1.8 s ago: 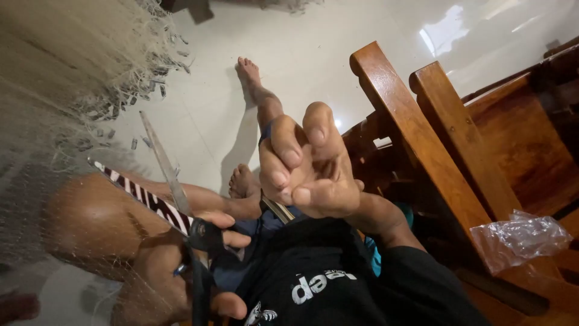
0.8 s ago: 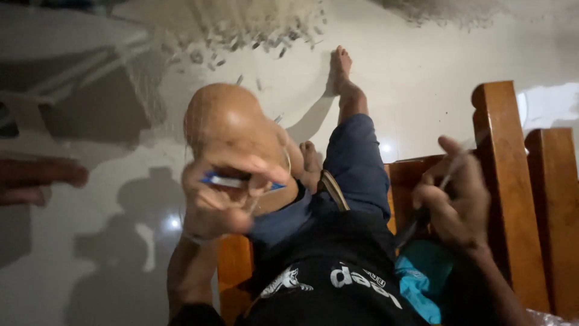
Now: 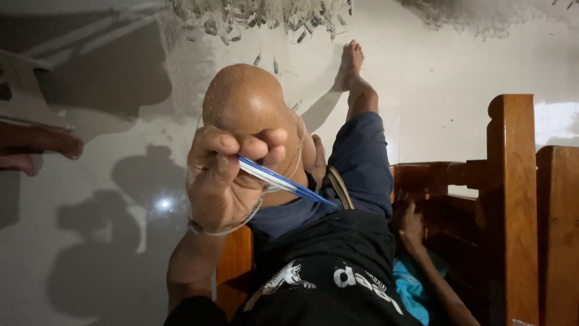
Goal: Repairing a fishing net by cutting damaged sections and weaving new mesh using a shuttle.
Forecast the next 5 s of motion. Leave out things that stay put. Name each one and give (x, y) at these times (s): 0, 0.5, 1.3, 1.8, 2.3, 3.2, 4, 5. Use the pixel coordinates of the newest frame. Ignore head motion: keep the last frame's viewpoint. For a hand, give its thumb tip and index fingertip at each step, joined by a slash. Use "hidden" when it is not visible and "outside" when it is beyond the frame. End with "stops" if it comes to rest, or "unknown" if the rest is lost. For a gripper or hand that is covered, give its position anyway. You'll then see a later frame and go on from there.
blue netting shuttle: (282, 182) (277, 193) (382, 239) (279, 243) (278, 229) (245, 101) (288, 235) (288, 288)
fishing net with weighted line: (244, 134) (246, 134) (228, 156) (217, 157) (213, 163) (195, 175) (216, 164) (240, 159)
left hand: (232, 156)/(237, 147) (239, 164)/(250, 147) (143, 164)/(175, 135) (128, 176)/(147, 151) (91, 167)/(169, 178) (91, 182)/(187, 206) (110, 164)/(205, 192) (114, 173)/(198, 156)
right hand: (394, 211)/(411, 194) (356, 256)/(312, 236) (385, 252)/(359, 227) (264, 240)/(248, 226) (280, 215)/(256, 207) (210, 113)/(200, 122) (321, 285)/(302, 278) (280, 292)/(241, 260)

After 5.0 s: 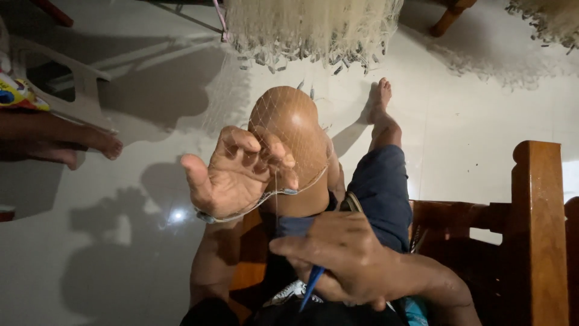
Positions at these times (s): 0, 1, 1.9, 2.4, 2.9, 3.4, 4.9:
blue netting shuttle: (317, 273) (295, 281) (331, 186) (271, 180) (268, 184) (268, 188) (274, 217)
fishing net with weighted line: (286, 158) (290, 169) (274, 156) (267, 144) (261, 145) (261, 146) (258, 162)
left hand: (185, 158)/(254, 151) (257, 169)/(257, 158) (230, 151)/(245, 153) (205, 143)/(218, 147) (202, 137)/(217, 138) (198, 133)/(217, 134) (192, 151)/(217, 159)
right hand: (311, 273)/(276, 246) (291, 278)/(250, 252) (296, 180)/(312, 179) (252, 171)/(259, 183) (250, 174)/(263, 189) (246, 176)/(263, 192) (250, 209)/(259, 204)

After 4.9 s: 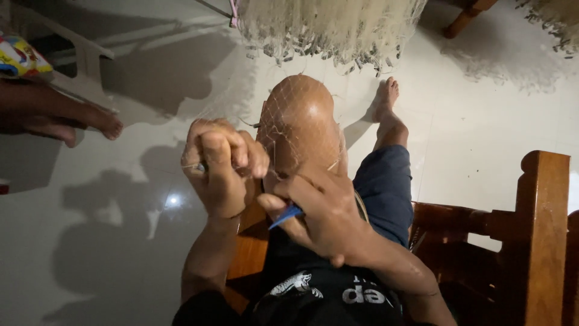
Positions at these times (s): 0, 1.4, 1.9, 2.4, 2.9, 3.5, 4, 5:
blue netting shuttle: (292, 212) (257, 203) (323, 62) (329, 57) (323, 63) (333, 63) (310, 114) (311, 171)
fishing net with weighted line: (279, 154) (286, 141) (281, 147) (282, 144) (278, 146) (279, 146) (278, 121) (297, 137)
left hand: (213, 137)/(236, 147) (246, 153)/(210, 124) (238, 150)/(205, 121) (234, 146)/(207, 125) (227, 151)/(199, 126) (232, 148)/(210, 122) (275, 147)/(260, 106) (268, 148)/(250, 126)
right hand: (268, 201)/(276, 197) (253, 182)/(254, 214) (297, 70)/(300, 80) (287, 88)/(288, 84) (289, 112)/(277, 91) (292, 96)/(288, 88) (289, 145)/(279, 158) (294, 174)/(295, 151)

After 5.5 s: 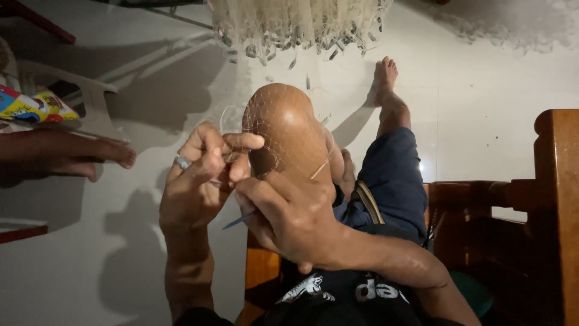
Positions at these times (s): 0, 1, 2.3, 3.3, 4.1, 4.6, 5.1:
blue netting shuttle: (248, 217) (218, 267) (280, 325) (306, 314) (285, 153) hidden hidden
fishing net with weighted line: (270, 152) (253, 159) (244, 170) (268, 167) (245, 175) (265, 163) (258, 165)
left hand: (218, 158)/(215, 162) (225, 152)/(199, 165) (210, 163)/(188, 171) (223, 169)/(227, 175) (215, 169)/(220, 174) (255, 159)/(249, 154) (247, 159)/(249, 168)
right hand: (247, 194)/(244, 188) (230, 234)/(214, 237) outside/(243, 305) (299, 302)/(290, 279) (295, 152)/(276, 146) (545, 190)/(537, 197) (369, 199)/(349, 162)

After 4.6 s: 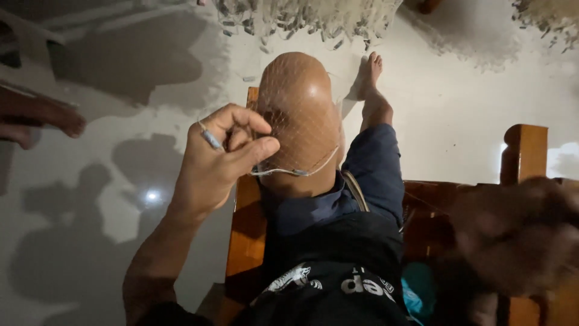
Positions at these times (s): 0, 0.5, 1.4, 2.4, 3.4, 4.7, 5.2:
blue netting shuttle: hidden hidden (351, 144) (354, 159) (291, 183) hidden (345, 54)
fishing net with weighted line: (286, 145) (282, 146) (283, 136) (291, 134) (295, 137) (294, 148) (289, 151)
left hand: (275, 139)/(269, 133) (271, 138)/(272, 148) (276, 136)/(276, 138) (301, 163)/(298, 163) (277, 177)/(280, 172) (235, 161)/(244, 160) (234, 154)/(246, 162)
right hand: (552, 196)/(546, 202) (404, 192)/(392, 152) (364, 142)/(350, 137) (361, 157)/(350, 144) (319, 174)/(309, 186) (231, 276)/(203, 277) (296, 80)/(307, 92)

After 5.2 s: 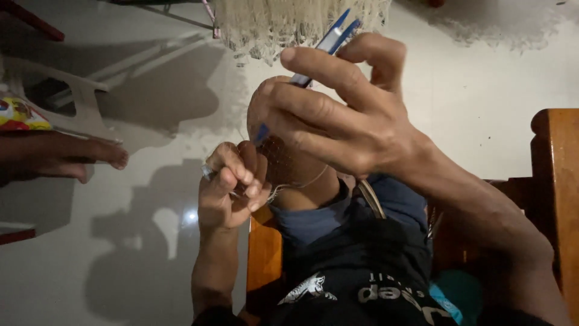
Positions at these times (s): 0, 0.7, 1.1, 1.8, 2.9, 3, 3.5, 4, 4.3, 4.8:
blue netting shuttle: (303, 77) (290, 183) (436, 215) (302, 240) (248, 289) (247, 289) (248, 290) (275, 290) (283, 288) (278, 298)
fishing net with weighted line: (279, 167) (281, 140) (329, 162) (324, 155) (303, 152) (305, 151) (308, 151) (296, 144) (303, 146) (286, 146)
left hand: (227, 175)/(240, 181) (266, 180)/(272, 181) (316, 181)/(320, 188) (287, 163)/(290, 160) (237, 156)/(252, 162) (239, 158)/(256, 162) (251, 158)/(259, 164) (219, 152)/(222, 161) (199, 161)/(208, 132) (254, 154)/(248, 170)
right hand: (262, 106)/(275, 114) (311, 226)/(274, 200) (519, 249)/(420, 237) (298, 226)/(287, 219) (248, 251)/(217, 246) (235, 254)/(216, 246) (239, 248)/(218, 242) (268, 258)/(248, 243) (271, 254)/(256, 244) (262, 271)/(247, 251)

